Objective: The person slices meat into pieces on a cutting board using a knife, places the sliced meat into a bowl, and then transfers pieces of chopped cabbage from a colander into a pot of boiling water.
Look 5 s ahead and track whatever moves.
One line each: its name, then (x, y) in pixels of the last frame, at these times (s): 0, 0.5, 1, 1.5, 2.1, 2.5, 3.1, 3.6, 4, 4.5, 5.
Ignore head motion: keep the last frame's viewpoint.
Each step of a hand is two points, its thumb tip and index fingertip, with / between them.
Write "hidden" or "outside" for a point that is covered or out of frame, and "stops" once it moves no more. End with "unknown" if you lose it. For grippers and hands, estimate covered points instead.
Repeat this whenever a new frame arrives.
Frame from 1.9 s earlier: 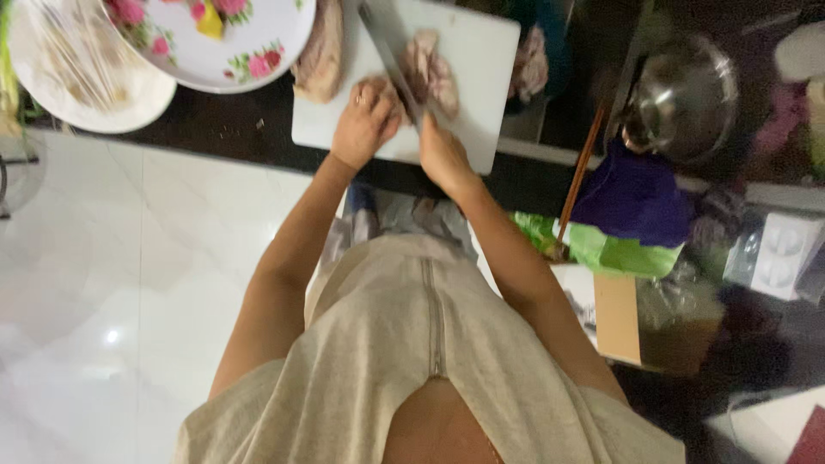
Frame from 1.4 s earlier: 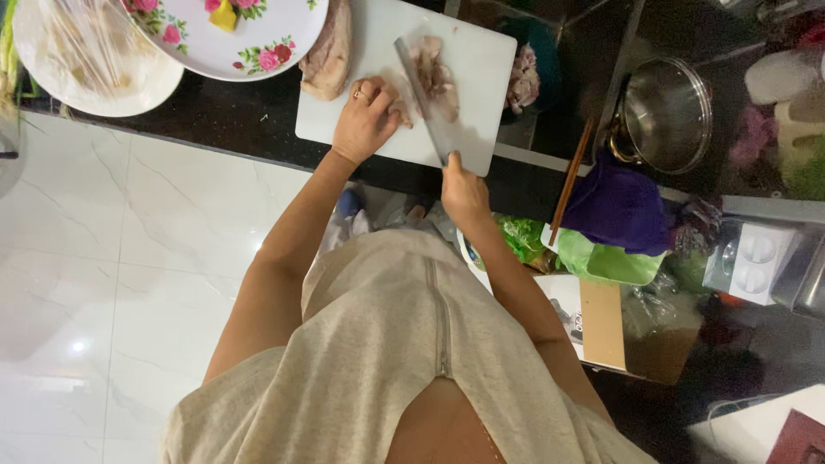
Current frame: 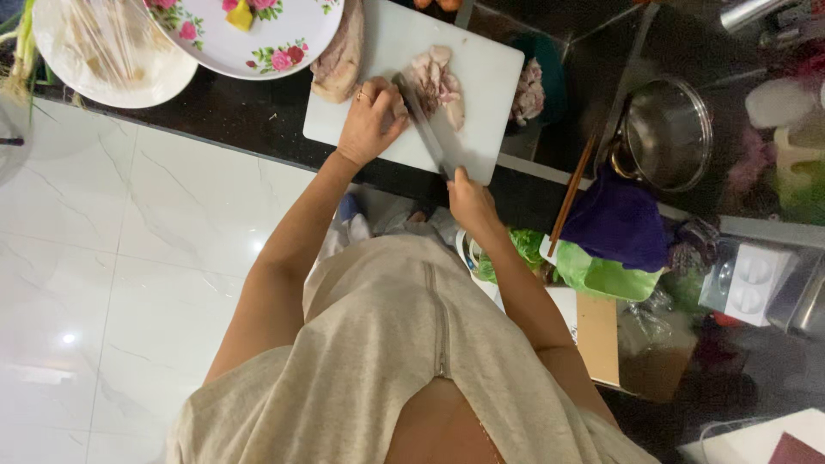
kitchen knife with wooden handle: (429, 137) (422, 129) (422, 146) (436, 148) (422, 137) (411, 122) (397, 110) (393, 95) (390, 73) (389, 67) (414, 112)
small chunk of meat: (400, 108) (400, 113) (390, 117) (400, 117) (384, 102) (386, 97) (386, 102) (387, 104) (391, 100) (395, 109) (377, 88)
left hand: (400, 119)/(394, 94) (395, 119)/(398, 99) (395, 135)/(390, 112) (399, 128)/(398, 108) (384, 118)/(379, 103) (379, 101)/(380, 85) (379, 103)/(379, 86) (379, 104)/(382, 85) (385, 106)/(387, 86) (388, 111)/(387, 96) (374, 84)/(367, 70)
right hand: (448, 184)/(458, 175) (443, 186)/(451, 178) (435, 193)/(445, 185) (449, 193)/(461, 191) (449, 184)/(460, 178) (434, 179)/(444, 172) (418, 163)/(428, 155) (414, 152)/(421, 144) (417, 144)/(421, 131) (411, 130)/(416, 126) (429, 161)/(438, 153)

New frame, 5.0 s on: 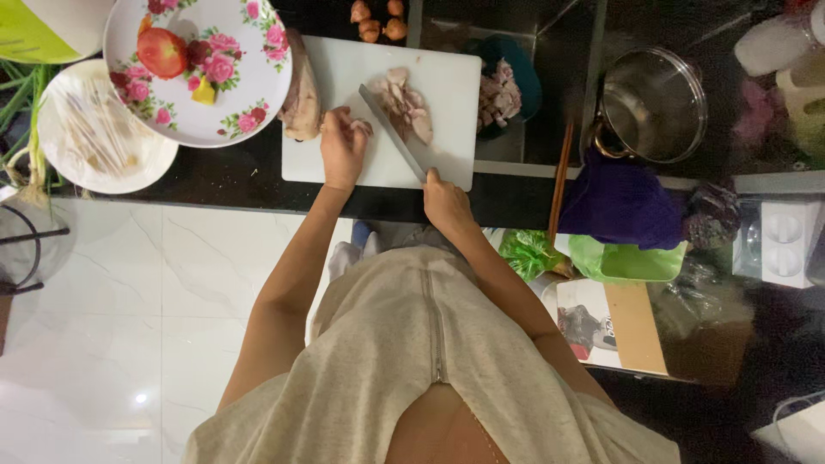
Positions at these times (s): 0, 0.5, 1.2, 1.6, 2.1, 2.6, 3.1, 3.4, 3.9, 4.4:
kitchen knife with wooden handle: (401, 142) (448, 131) (484, 104) (441, 138) (428, 157) (428, 148) (400, 131) (398, 130) (385, 110) (391, 113)
sliced meat pieces: (404, 103) (434, 72) (490, 101) stops
slab of pork belly: (302, 97) (302, 97) (302, 97) (302, 97) (296, 114) (367, 135) (384, 141) (386, 139) (391, 145) (383, 144)
left hand: (357, 124)/(348, 112) (421, 82)/(409, 69) (330, 88)/(325, 64) (277, 139)/(220, 126) (296, 147)/(273, 130) (371, 168)/(347, 143) (379, 124)/(376, 105) (379, 126)/(376, 104) (382, 128)/(373, 108) (376, 131)/(368, 111)
right hand: (423, 185)/(431, 176) (461, 169)/(469, 166) (484, 159)/(493, 150) (457, 186)/(467, 171) (448, 205)/(456, 190) (443, 196)/(450, 180) (443, 183)/(437, 155) (443, 189)/(437, 163) (427, 165)/(422, 140) (424, 157)/(425, 139)

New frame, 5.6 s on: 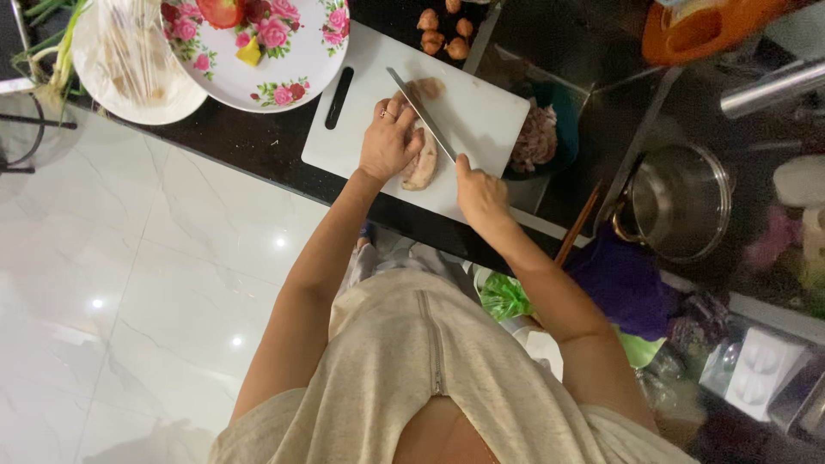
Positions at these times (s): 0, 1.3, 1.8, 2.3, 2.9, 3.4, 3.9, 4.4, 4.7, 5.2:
kitchen knife with wooden handle: (429, 122) (445, 133) (349, 141) (345, 120) (348, 122) (355, 155) (358, 146) (361, 153) stops
slab of pork belly: (419, 152) (393, 137) stops
yellow piece of ginger: (249, 52) (238, 53) (336, 131) (331, 134) (337, 135) (338, 133) (340, 131) (345, 130) (347, 127) (352, 126)
left hand: (418, 133)/(416, 110) (239, 49)/(229, 30) (337, 135)/(336, 125) (324, 139)/(331, 135) (327, 138)/(331, 134) (331, 132)/(330, 130) (334, 132)/(336, 128) stops
right hand: (464, 177)/(465, 157) (458, 190)/(464, 173) (366, 214)/(368, 175) (353, 184)/(358, 161) (354, 187)/(370, 160) (339, 213)/(353, 195) (341, 208)/(356, 207) stops

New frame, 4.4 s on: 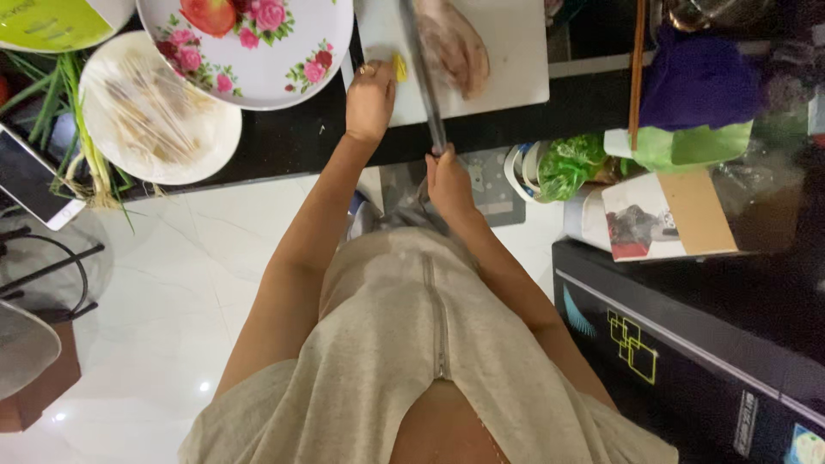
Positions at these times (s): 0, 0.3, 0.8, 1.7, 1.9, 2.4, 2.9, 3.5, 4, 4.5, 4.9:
kitchen knife with wooden handle: (425, 85) (432, 86) (424, 84) (411, 90) (425, 69) (378, 50) (397, 95) stops
yellow piece of ginger: (400, 67) (399, 64) (401, 61) (394, 60) (392, 59) (326, 150) (86, 325) outside outside outside hidden
left hand: (391, 72)/(390, 69) (389, 75)/(388, 74) (387, 71)/(388, 69) (379, 74)/(380, 72) (386, 71)/(381, 56) (331, 158)/(317, 136) (102, 325)/(82, 318) outside outside outside outside
right hand: (428, 156)/(437, 150) (426, 159)/(437, 153) (426, 159)/(437, 151) (433, 157)/(443, 152) (435, 134)/(443, 128) (403, 113)/(406, 74) (280, 99)/(269, 87) outside outside outside outside

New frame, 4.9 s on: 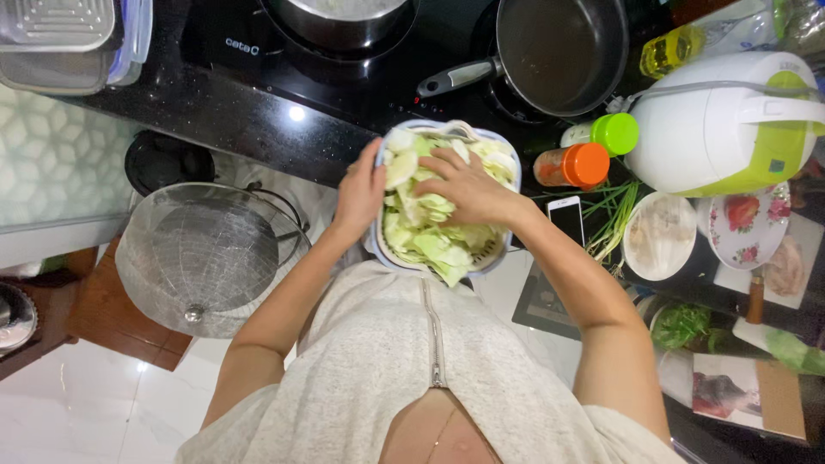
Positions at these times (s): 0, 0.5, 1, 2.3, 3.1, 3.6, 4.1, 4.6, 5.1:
colander of chopped cabbage: (442, 202) (381, 200) (374, 188) (351, 185) (361, 182) stops
handful of chopped cabbage: hidden hidden (334, 180) (345, 21) (378, 34) (378, 34) hidden hidden hidden
handful of chopped cabbage: hidden hidden hidden hidden hidden (370, 175) (409, 17) (391, 5) hidden
left hand: (381, 166)/(377, 138) (304, 201)/(295, 176) (289, 193)/(287, 173) (285, 207)/(257, 189) (379, 230)/(340, 185) (362, 233)/(343, 203) (372, 235)/(349, 207) (377, 242)/(327, 169) (379, 220)/(346, 150)
right hand: (446, 232)/(419, 198) (390, 231)/(316, 193) (357, 197)/(312, 175) (355, 56)/outside (400, 205)/(347, 183) (396, 184)/(365, 176) outside (361, 96)/(347, 36) (391, 220)/(355, 142)

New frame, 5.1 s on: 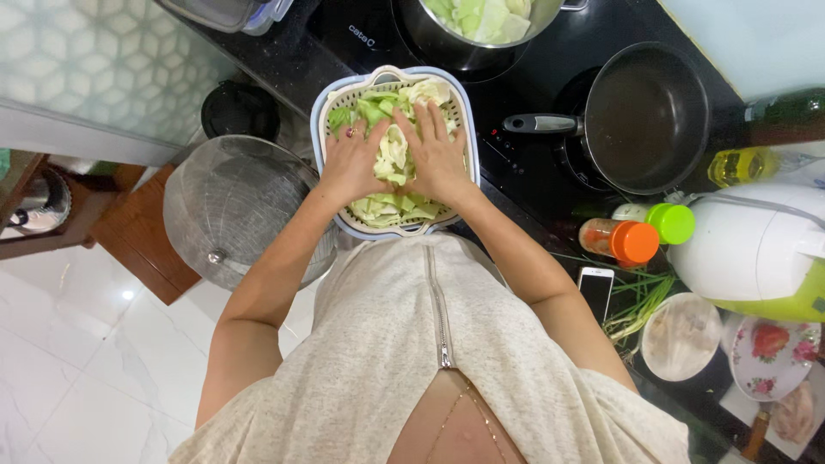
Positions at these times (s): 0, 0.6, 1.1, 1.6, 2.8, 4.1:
colander of chopped cabbage: (394, 155) (394, 155) (394, 155) (394, 155) (394, 155) (366, 138)
large handful of chopped cabbage: (393, 152) (403, 150) (414, 105) outside outside hidden
left hand: (392, 192)/(385, 117) (384, 172)/(400, 127) (399, 144)/(415, 87) (444, 19)/outside (318, 92)/(294, 59) (306, 157)/(275, 126)
right hand: (403, 196)/(397, 112) (400, 158)/(403, 126) (410, 124)/(422, 87) (476, 3)/outside outside (360, 163)/(340, 136)

